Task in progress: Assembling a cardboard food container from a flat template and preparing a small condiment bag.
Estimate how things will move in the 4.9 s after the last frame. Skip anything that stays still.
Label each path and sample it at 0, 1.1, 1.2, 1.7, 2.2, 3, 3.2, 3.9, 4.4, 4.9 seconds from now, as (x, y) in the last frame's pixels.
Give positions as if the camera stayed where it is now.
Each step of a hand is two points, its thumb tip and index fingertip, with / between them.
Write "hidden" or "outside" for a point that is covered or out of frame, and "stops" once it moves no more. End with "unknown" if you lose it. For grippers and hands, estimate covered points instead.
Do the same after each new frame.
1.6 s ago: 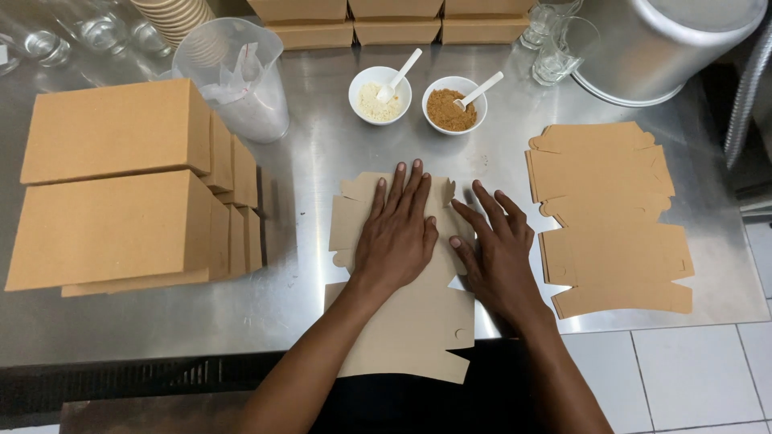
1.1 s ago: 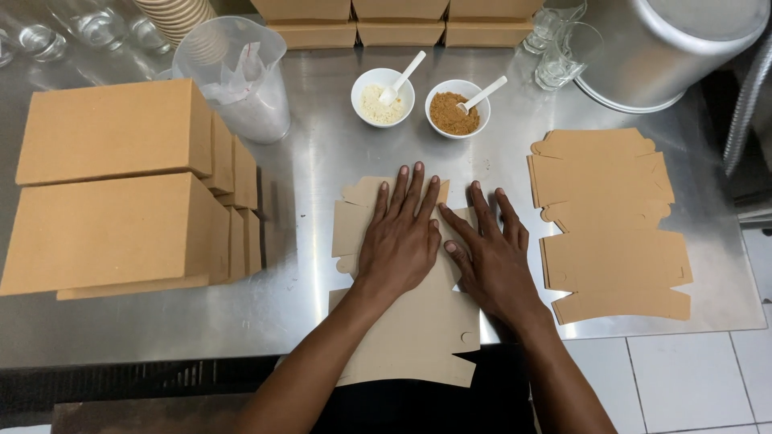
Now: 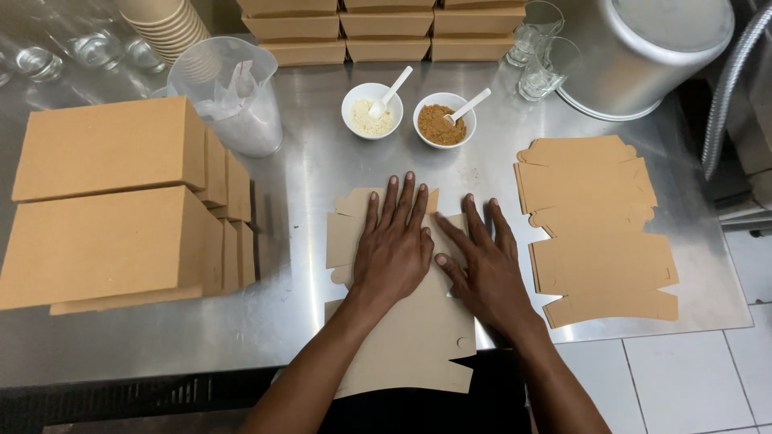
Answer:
left hand: (425, 231)/(425, 187) (411, 213)/(408, 194) (413, 209)/(408, 194) (414, 219)/(408, 195) (418, 233)/(410, 196) (419, 235)/(409, 195) (418, 234)/(407, 190) (414, 229)/(396, 192) (416, 231)/(413, 188) (430, 258)/(410, 195)
right hand: (437, 254)/(436, 219) (429, 284)/(433, 247) (427, 289)/(429, 251) (429, 290)/(428, 254) (419, 262)/(421, 218) (427, 271)/(419, 226) (445, 303)/(432, 256) (457, 275)/(465, 241) (442, 301)/(437, 260) (450, 312)/(439, 263)

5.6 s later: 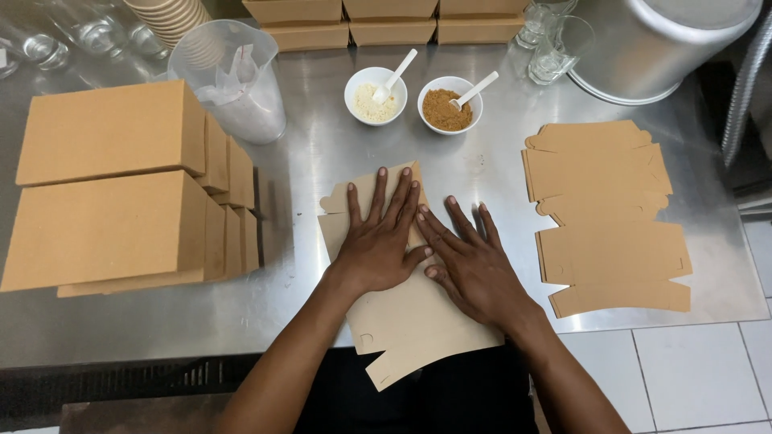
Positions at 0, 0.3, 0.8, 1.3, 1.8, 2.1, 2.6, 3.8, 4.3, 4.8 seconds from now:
brown cardboard box template: (403, 268) (403, 268) (411, 260) (409, 253) (410, 254) (407, 255) (408, 256) (409, 257) (411, 258) (404, 257)
left hand: (430, 250)/(416, 186) (434, 245)/(416, 182) (430, 231)/(403, 176) (428, 225)/(391, 178) (429, 223)/(396, 180) (431, 231)/(441, 192) (442, 245)/(461, 221) (448, 248)/(452, 202) (447, 249)/(452, 203) (441, 240)/(430, 195)
right hand: (422, 269)/(416, 218) (443, 306)/(437, 250) (479, 280)/(499, 243) (488, 268)/(514, 238) (492, 264)/(508, 244) (490, 263)/(499, 261) (469, 325)/(470, 281) (465, 311)/(469, 254) (485, 354)/(493, 293) (496, 314)/(505, 275)

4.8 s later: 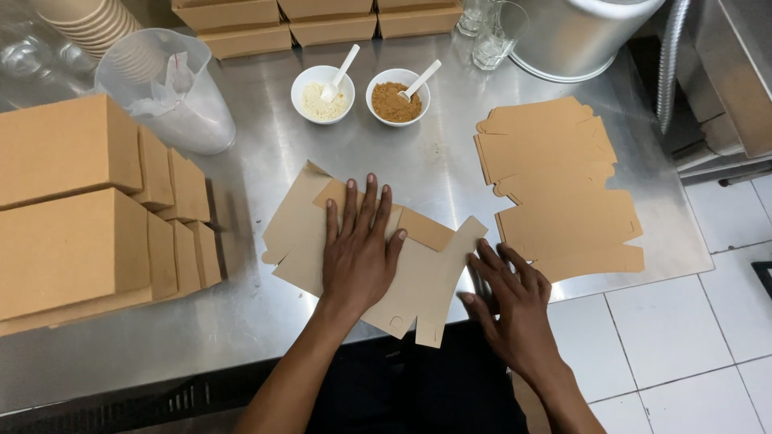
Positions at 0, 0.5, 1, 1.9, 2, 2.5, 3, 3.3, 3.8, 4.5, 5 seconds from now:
brown cardboard box template: (369, 252) (356, 254) (355, 254) (353, 252) (354, 251) (353, 251) (354, 255) (354, 254) (354, 256) (356, 238) (352, 236)
left hand: (403, 231)/(387, 188) (382, 226)/(354, 190) (385, 226)/(356, 190) (385, 228)/(355, 190) (387, 230)/(356, 190) (386, 229)/(355, 185) (388, 231)/(376, 206) (387, 232)/(377, 209) (384, 235)/(373, 205) (371, 217)/(353, 174) (425, 258)/(429, 232)
right hand: (465, 296)/(470, 258) (450, 224)/(463, 193) (449, 226)/(464, 206) (418, 253)/(433, 205) (415, 250)/(433, 202) (422, 277)/(434, 220) (424, 272)/(438, 218) (415, 245)/(423, 199) (378, 260)/(385, 207) (455, 292)/(446, 269) (458, 259)/(452, 250)

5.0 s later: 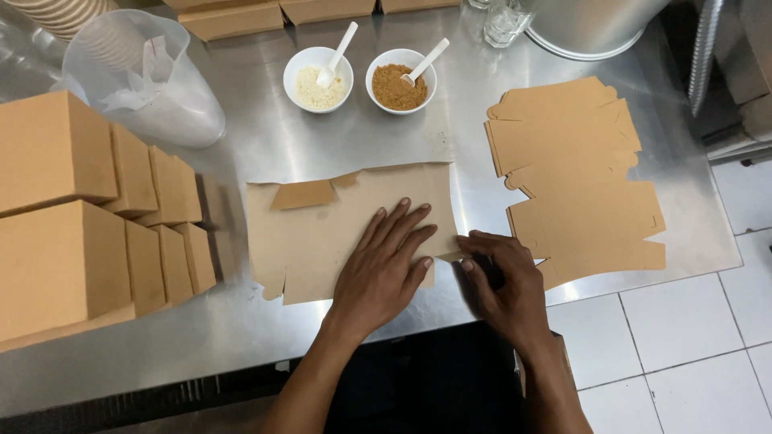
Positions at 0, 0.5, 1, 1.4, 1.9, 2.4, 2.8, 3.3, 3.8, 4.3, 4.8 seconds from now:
brown cardboard box template: (353, 235) (352, 227) (350, 230) (350, 229) (351, 233) (355, 238) (386, 260) stops
left hand: (431, 259)/(435, 230) (437, 230)/(435, 211) (435, 229)/(448, 199) (435, 235)/(455, 210) (425, 240)/(455, 207) (415, 220)/(447, 204) (424, 209)/(429, 174) (422, 211)/(436, 179) (408, 214)/(433, 191) (411, 220)/(436, 193) (414, 219)/(434, 192)
right hand: (466, 259)/(459, 249) (451, 230)/(463, 198) (444, 232)/(471, 192) (470, 221)/(478, 193) (447, 234)/(472, 192) (482, 226)/(487, 209) (448, 232)/(468, 207) (420, 276)/(452, 215) (412, 288)/(432, 220) (415, 304)/(421, 242) (425, 287)/(425, 230)

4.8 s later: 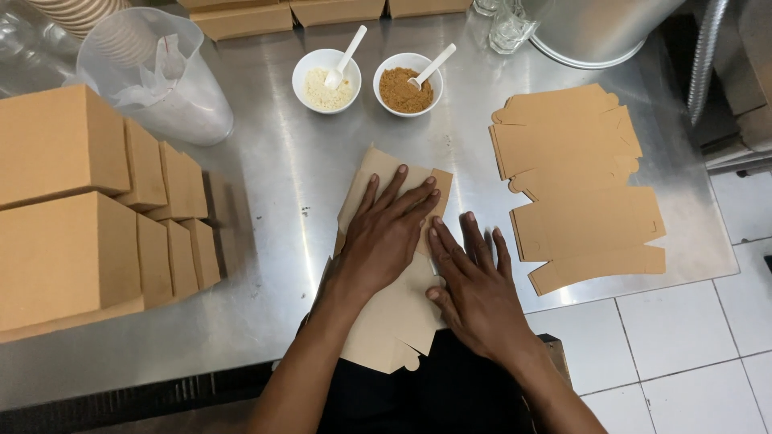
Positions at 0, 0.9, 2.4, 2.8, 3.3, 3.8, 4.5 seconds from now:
brown cardboard box template: (386, 260) (387, 260) (359, 242) stops
left hand: (418, 221)/(438, 193) (422, 229)/(434, 187) (393, 201)/(383, 155) (391, 221)/(385, 158) (389, 229)/(386, 160) (392, 226)/(385, 159) (401, 248)/(386, 160)
right hand: (428, 288)/(429, 231) (412, 302)/(423, 235) (402, 303)/(407, 243) (398, 309)/(398, 249) (395, 279)/(396, 222) (400, 322)/(397, 260) (443, 312)/(445, 271)

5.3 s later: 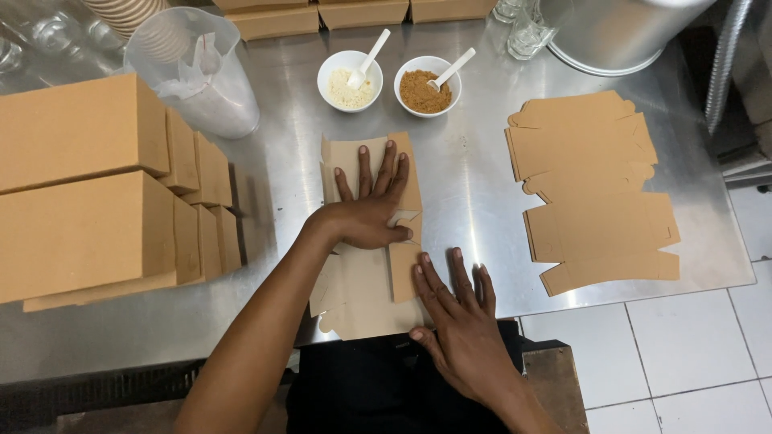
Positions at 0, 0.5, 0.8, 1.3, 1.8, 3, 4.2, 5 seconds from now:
brown cardboard box template: (372, 236) (372, 237) (372, 237) (374, 236) (374, 231) (370, 234) (389, 268) (386, 275)
left hand: (409, 234)/(405, 158) (411, 241)/(405, 158) (409, 240)/(405, 158) (406, 236)/(411, 171) (434, 304)/(437, 267) (416, 302)/(413, 259) (378, 340)/(405, 326) (424, 282)/(418, 285)
right hand: (408, 328)/(415, 268) (404, 325)/(410, 260) (409, 357)/(413, 291) (449, 327)/(470, 277) (448, 328)/(457, 281) (433, 380)/(433, 317) (508, 272)/(512, 275) (467, 258)/(493, 215)

